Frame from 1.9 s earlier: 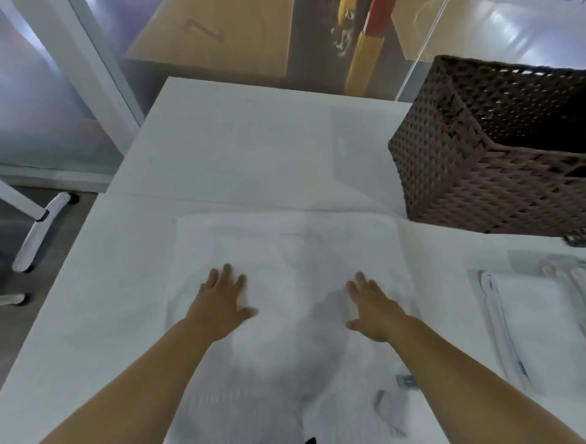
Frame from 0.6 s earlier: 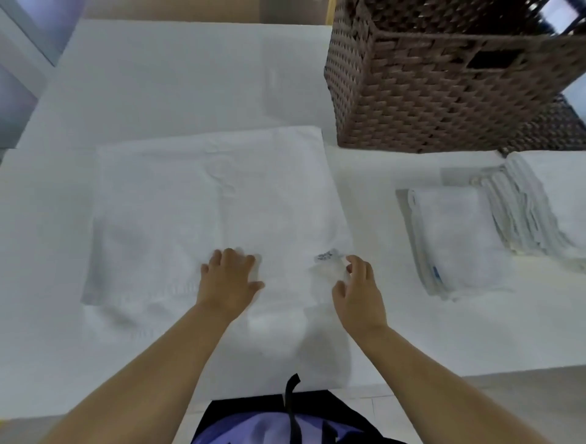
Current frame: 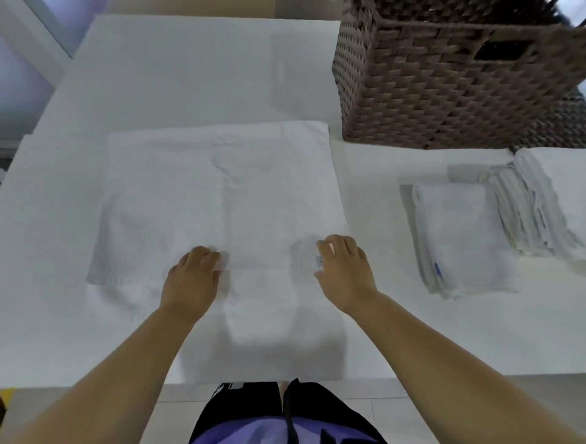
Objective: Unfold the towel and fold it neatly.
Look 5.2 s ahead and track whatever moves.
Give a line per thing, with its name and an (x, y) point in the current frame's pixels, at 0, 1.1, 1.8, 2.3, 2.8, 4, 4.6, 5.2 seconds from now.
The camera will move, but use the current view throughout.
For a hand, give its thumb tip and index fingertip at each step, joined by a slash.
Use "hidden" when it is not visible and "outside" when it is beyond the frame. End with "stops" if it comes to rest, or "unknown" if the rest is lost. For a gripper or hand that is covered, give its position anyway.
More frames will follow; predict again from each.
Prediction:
white towel: (220, 211) (212, 220) (212, 225) (210, 220) (210, 221) (167, 180) (160, 80) (203, 284)
left hand: (213, 273)/(213, 262) (129, 244)/(137, 242) (149, 339)/(147, 315) (132, 311)/(144, 309) (126, 288)/(137, 284) outside outside (78, 273)/(103, 270)
right hand: (318, 266)/(318, 242) (334, 223)/(317, 211) (313, 327)/(317, 302) (290, 309)/(317, 295) (297, 324)/(314, 303) (377, 10)/outside (398, 20)/(363, 34) (320, 251)/(312, 256)

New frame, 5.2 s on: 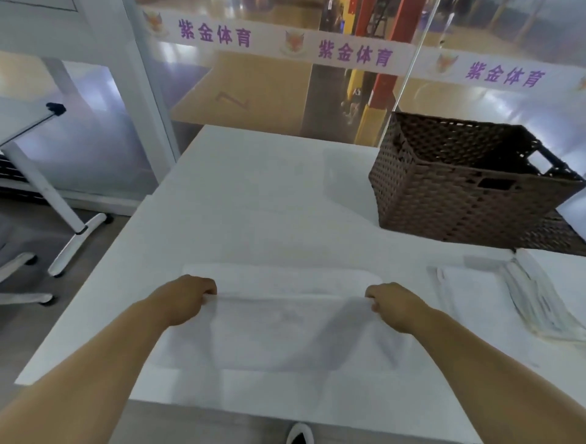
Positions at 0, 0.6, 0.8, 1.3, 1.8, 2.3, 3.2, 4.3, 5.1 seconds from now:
white towel: (288, 316) (284, 311) (287, 308) (282, 308) (285, 317) (293, 319) (299, 325) (319, 333) (320, 334)
left hand: (199, 294)/(211, 296) (232, 268)/(235, 264) (231, 259)/(232, 262) (254, 274)/(262, 262) (249, 287)/(239, 294) (270, 284)/(256, 293) (274, 280)/(272, 269) (289, 270)/(275, 250) (291, 343)/(276, 353)
right hand: (377, 303)/(370, 306) (344, 275)/(343, 272) (347, 267)/(347, 268) (328, 317)/(334, 294) (328, 287)/(310, 269) (322, 311)/(343, 293) (339, 309)/(348, 281) (372, 285)/(394, 265) (357, 359)/(354, 370)

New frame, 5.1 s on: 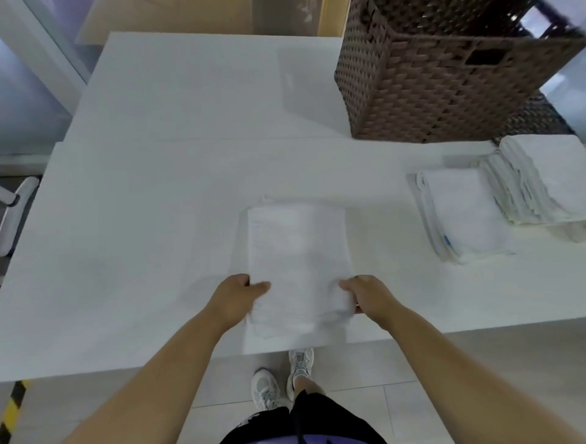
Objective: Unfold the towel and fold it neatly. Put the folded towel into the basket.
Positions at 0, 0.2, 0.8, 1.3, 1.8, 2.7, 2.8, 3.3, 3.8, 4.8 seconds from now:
white towel: (299, 267) (301, 271) (300, 269) (362, 241) (379, 197) stops
brown wicker basket: (449, 64) (449, 64) (449, 64) (449, 64) (449, 64) (444, 62) (436, 61) (332, 74) (198, 125) (176, 149)
left hand: (269, 283)/(252, 297) (273, 305)/(251, 305) (271, 288)/(262, 258) (342, 252)/(334, 230) (370, 210)/(359, 209) (421, 44)/(420, 52) (414, 44)/(415, 53) (309, 65)/(304, 70) (149, 160)/(142, 162) (321, 231)/(313, 230)
right hand: (340, 284)/(338, 295) (343, 298)/(350, 305) (347, 302)/(326, 261) (419, 262)/(394, 228) (431, 208)/(417, 199) (547, 54)/(526, 45) (538, 57)/(519, 53) (433, 67)/(430, 61) (279, 102)/(289, 109) (398, 218)/(396, 212)

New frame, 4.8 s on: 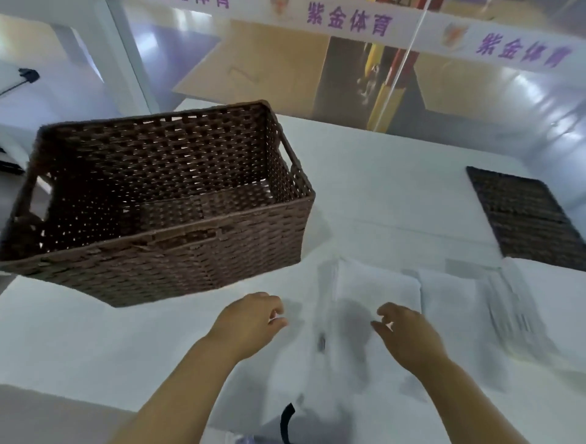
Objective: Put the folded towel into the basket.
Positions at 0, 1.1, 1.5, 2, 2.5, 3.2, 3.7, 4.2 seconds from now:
white towel: (371, 320) (371, 320) (388, 314) (426, 115) (152, 80) (155, 232) (173, 219) (173, 219)
left hand: (286, 312)/(281, 308) (325, 330)/(332, 307) (338, 320)/(333, 302) (323, 193)/(314, 188) (63, 188)/(42, 169) (18, 183)/(17, 191) (79, 164)/(73, 159) (302, 188)/(291, 184)
right hand: (370, 317)/(373, 310) (375, 325)/(388, 320) (394, 290)/(404, 279) (444, 88)/(452, 69) (132, 2)/outside (156, 191)/(174, 194) (161, 156)/(166, 128) (394, 207)/(394, 176)

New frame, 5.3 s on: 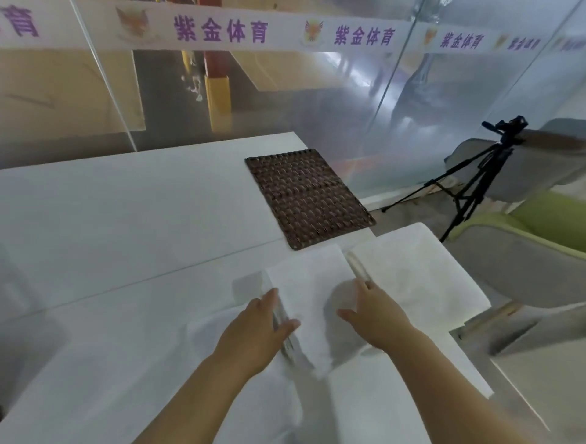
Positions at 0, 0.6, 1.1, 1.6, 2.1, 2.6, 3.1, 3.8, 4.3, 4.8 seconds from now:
stack of folded white towels: (316, 302) (293, 313) (304, 314) (309, 317) (289, 300) outside hidden outside outside outside
left hand: (299, 316)/(280, 282) (282, 322)/(247, 281) (298, 334)/(278, 301) (303, 327)/(275, 296) (255, 293)/(238, 282) outside unknown
right hand: (337, 306)/(355, 277) (306, 309)/(320, 280) (312, 319)/(316, 286) (317, 327)/(312, 296) (302, 274)/(306, 258) outside unknown

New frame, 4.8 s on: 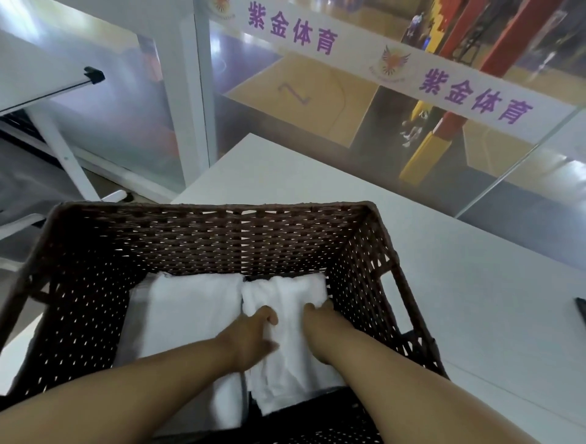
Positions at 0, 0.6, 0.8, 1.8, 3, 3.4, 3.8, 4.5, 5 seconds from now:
stack of folded white towels: hidden hidden hidden outside outside outside outside (429, 385) (303, 343)
left hand: (277, 341)/(276, 321) (271, 293)/(264, 277) (365, 291)/(343, 275) outside outside outside outside (356, 363)/(350, 314) (281, 336)/(276, 310)
right hand: (323, 339)/(313, 311) (347, 294)/(348, 260) (480, 316)/(471, 263) outside outside outside outside (446, 385)/(462, 309) (341, 342)/(332, 312)

